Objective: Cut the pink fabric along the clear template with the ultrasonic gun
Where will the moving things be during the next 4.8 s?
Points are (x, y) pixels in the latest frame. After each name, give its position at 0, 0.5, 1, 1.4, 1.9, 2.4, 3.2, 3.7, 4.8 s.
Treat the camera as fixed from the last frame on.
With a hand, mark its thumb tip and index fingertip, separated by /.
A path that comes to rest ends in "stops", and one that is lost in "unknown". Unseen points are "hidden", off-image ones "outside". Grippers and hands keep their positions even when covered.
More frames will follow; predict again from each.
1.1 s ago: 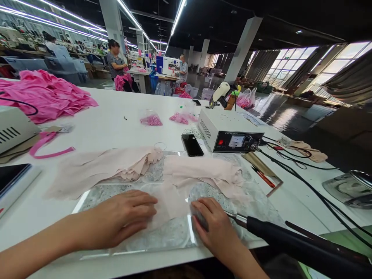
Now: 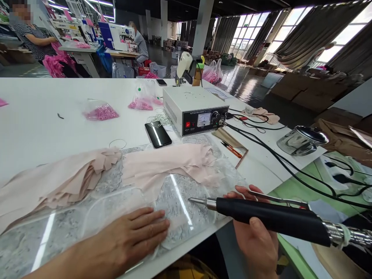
black ultrasonic gun: (276, 219) (274, 220) (278, 219) (276, 226) (272, 226) (273, 225) (260, 217) (258, 216) (246, 226)
pale pink fabric strip: (172, 225) (172, 221) (172, 221) (172, 223) (171, 223) (171, 224) (170, 223) (169, 224) (165, 228)
left hand: (147, 244)/(173, 237) (146, 249)/(171, 236) (147, 246)/(172, 235) (146, 247)/(171, 240) (146, 245)/(170, 238) (148, 244)/(169, 238) (151, 249)/(168, 239) stops
right hand: (254, 212)/(253, 189) (257, 211)/(252, 193) (271, 210)/(253, 194) (265, 226)/(247, 208) (256, 224)/(242, 214) (256, 221)/(241, 210) (246, 217)/(232, 204) (243, 216)/(231, 205) (222, 225)/(214, 216)

